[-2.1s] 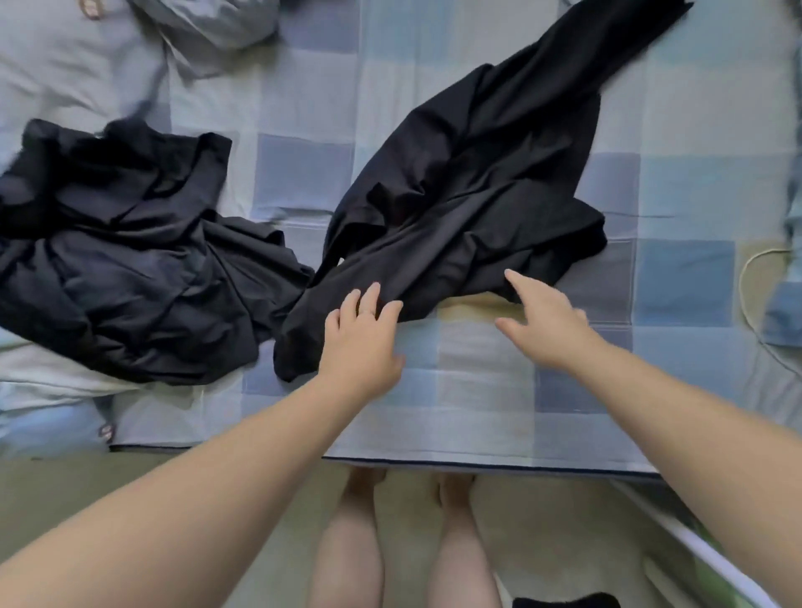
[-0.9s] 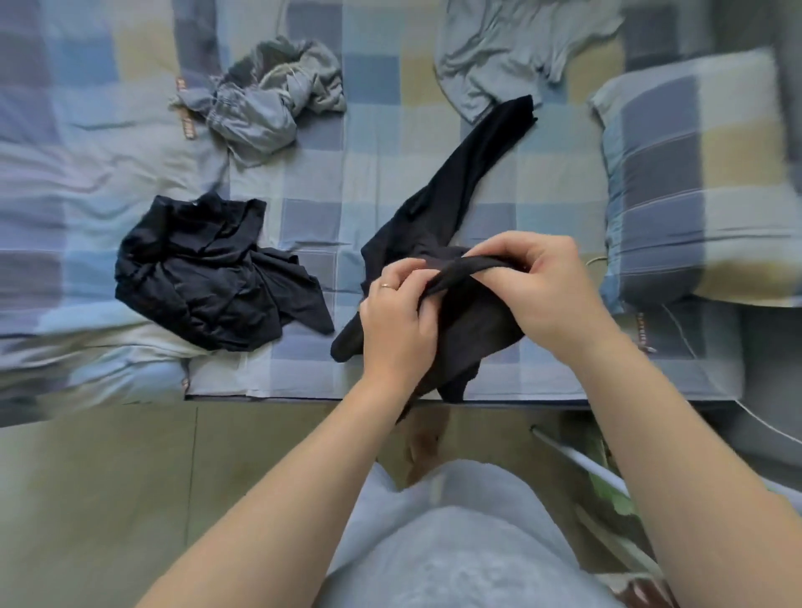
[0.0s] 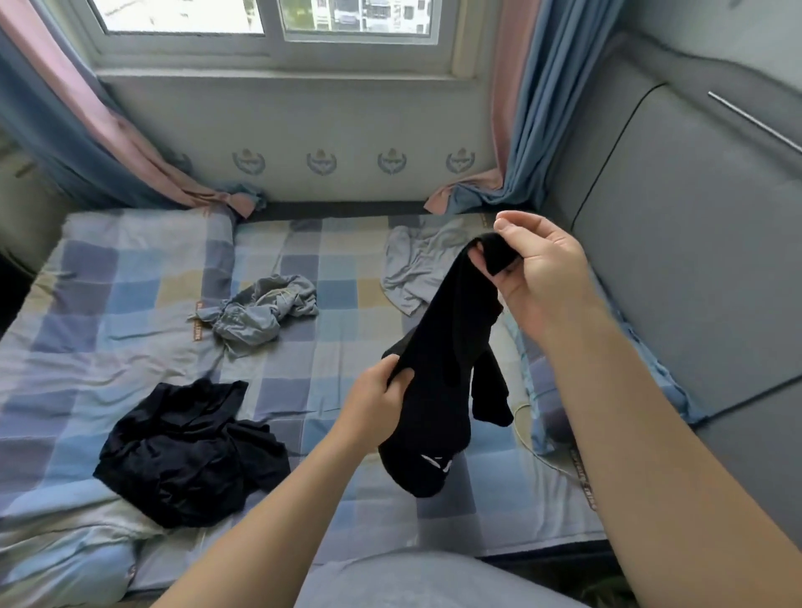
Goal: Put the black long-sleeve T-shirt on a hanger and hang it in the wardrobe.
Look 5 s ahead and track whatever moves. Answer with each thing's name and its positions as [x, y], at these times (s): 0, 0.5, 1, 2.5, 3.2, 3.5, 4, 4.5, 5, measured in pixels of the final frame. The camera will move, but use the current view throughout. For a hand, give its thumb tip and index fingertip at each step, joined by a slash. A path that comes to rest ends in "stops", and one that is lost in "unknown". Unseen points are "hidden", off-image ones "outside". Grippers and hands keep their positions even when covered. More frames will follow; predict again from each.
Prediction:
black long-sleeve T-shirt: [445, 357] [390, 376] [381, 378] [399, 423] [408, 403] [405, 421] [409, 414] [428, 410] [436, 406]
left hand: [407, 368]/[414, 379] [365, 296]/[384, 303] [363, 275]/[379, 283] [390, 305]/[401, 319] [376, 294]/[385, 309] [380, 300]/[389, 314] [379, 297]/[398, 316] [407, 333]/[411, 336] [416, 360]/[431, 362]
right hand: [493, 228]/[495, 222] [440, 329]/[450, 290] [450, 376]/[454, 392] [419, 387]/[427, 366] [474, 397]/[474, 418] [426, 390]/[431, 377] [438, 365]/[443, 382] [463, 338]/[451, 336] [460, 303]/[464, 280]

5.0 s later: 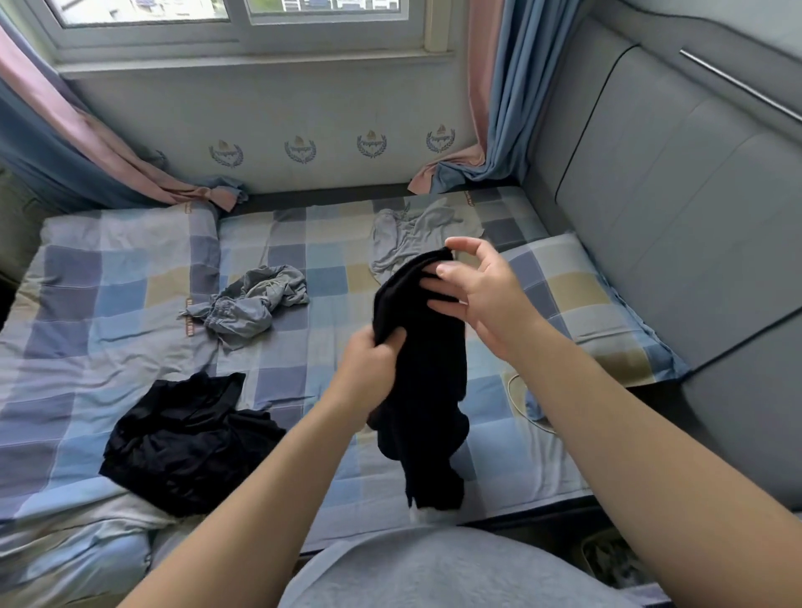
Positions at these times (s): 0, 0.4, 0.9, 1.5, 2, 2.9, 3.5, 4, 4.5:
black long-sleeve T-shirt: [424, 370] [393, 360] [427, 409] [400, 396] [432, 383] [431, 395] [426, 398] [393, 414] [380, 419]
left hand: [401, 329]/[416, 329] [360, 285]/[375, 286] [446, 374]/[430, 336] [376, 345]/[387, 343] [344, 348]/[316, 339] [384, 305]/[402, 316] [336, 381]/[344, 381] [376, 334]/[392, 338] [328, 344]/[355, 340]
right hand: [439, 269]/[442, 246] [395, 393]/[394, 378] [433, 311]/[418, 319] [423, 423]/[420, 421] [481, 331]/[452, 327] [478, 315]/[480, 334] [537, 277]/[535, 304] [412, 377]/[416, 346] [509, 409]/[495, 407]

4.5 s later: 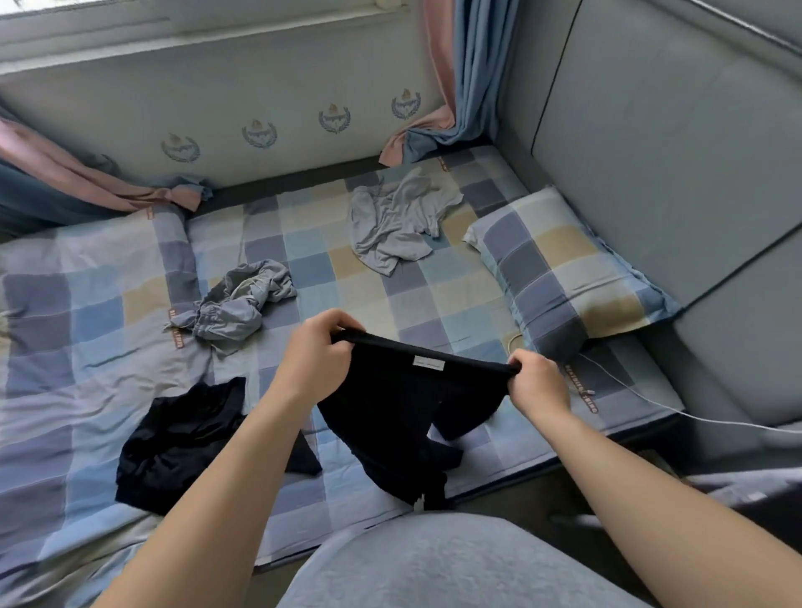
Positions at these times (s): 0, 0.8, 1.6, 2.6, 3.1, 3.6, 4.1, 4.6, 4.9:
black long-sleeve T-shirt: [401, 407] outside hidden hidden hidden hidden hidden hidden hidden
left hand: [337, 341]/[365, 333] outside unknown
right hand: [524, 375]/[510, 376] outside unknown

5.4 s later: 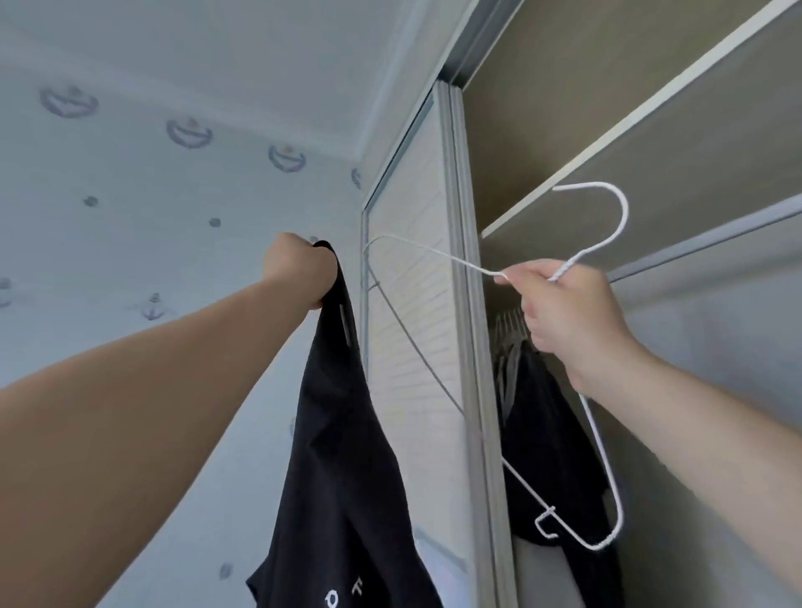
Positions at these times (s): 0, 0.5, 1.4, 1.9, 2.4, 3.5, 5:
black long-sleeve T-shirt: [338, 476] outside hidden hidden hidden hidden hidden
white wire hanger: [526, 332] [125, 390] hidden hidden hidden hidden hidden
left hand: [309, 264]/[313, 263] outside unknown
right hand: [511, 273]/[494, 278] [133, 268]/[60, 275] unknown

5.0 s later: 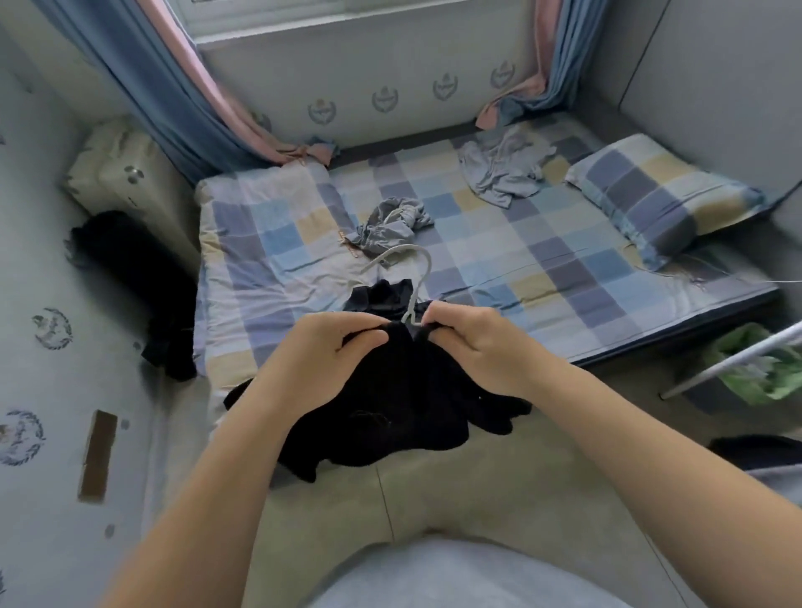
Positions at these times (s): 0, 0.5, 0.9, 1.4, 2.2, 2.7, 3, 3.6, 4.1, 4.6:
black long-sleeve T-shirt: [395, 401] [490, 414] [501, 434] [485, 432] [489, 453] [519, 441] [519, 413] [543, 424] [741, 555] outside
white wire hanger: [410, 320] [538, 321] [579, 326] [596, 356] [582, 361] [522, 303] [512, 293] [605, 348] outside outside
left hand: [382, 336]/[396, 323] [389, 321]/[404, 315] [425, 358]/[422, 299] [345, 317]/[366, 307] [433, 328]/[438, 316] [421, 304]/[437, 314] [412, 302]/[419, 303] [490, 321]/[511, 327] [732, 401]/[767, 418] outside
right hand: [426, 328]/[424, 339] [538, 309]/[539, 336] [577, 313]/[603, 356] [594, 351]/[635, 391] [571, 351]/[606, 402] [653, 450]/[638, 420] [695, 399]/[688, 397] [719, 420]/[701, 422] outside unknown

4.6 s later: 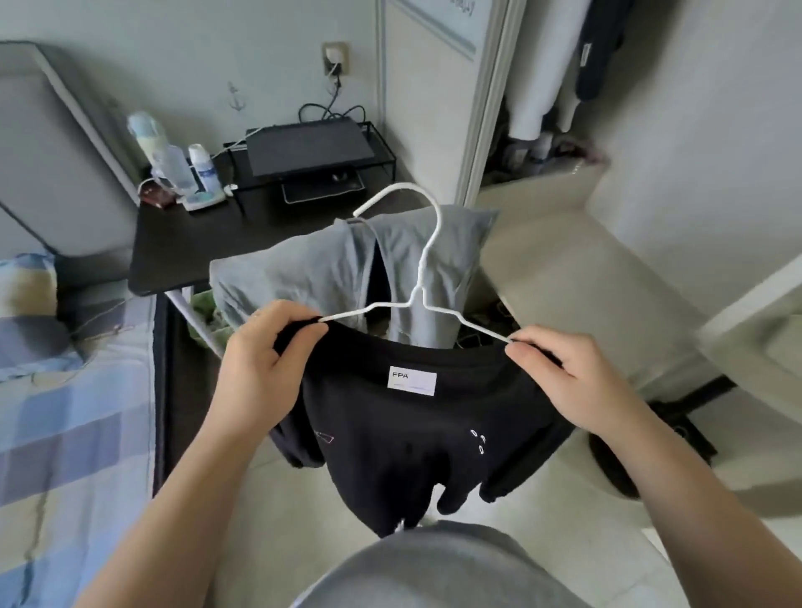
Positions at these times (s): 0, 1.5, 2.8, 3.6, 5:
black long-sleeve T-shirt: [407, 432] [636, 99] outside outside outside
white wire hanger: [417, 305] outside outside outside outside
left hand: [320, 327]/[327, 329] [636, 50]/[641, 26] outside outside outside
right hand: [507, 346]/[502, 355] outside outside outside outside

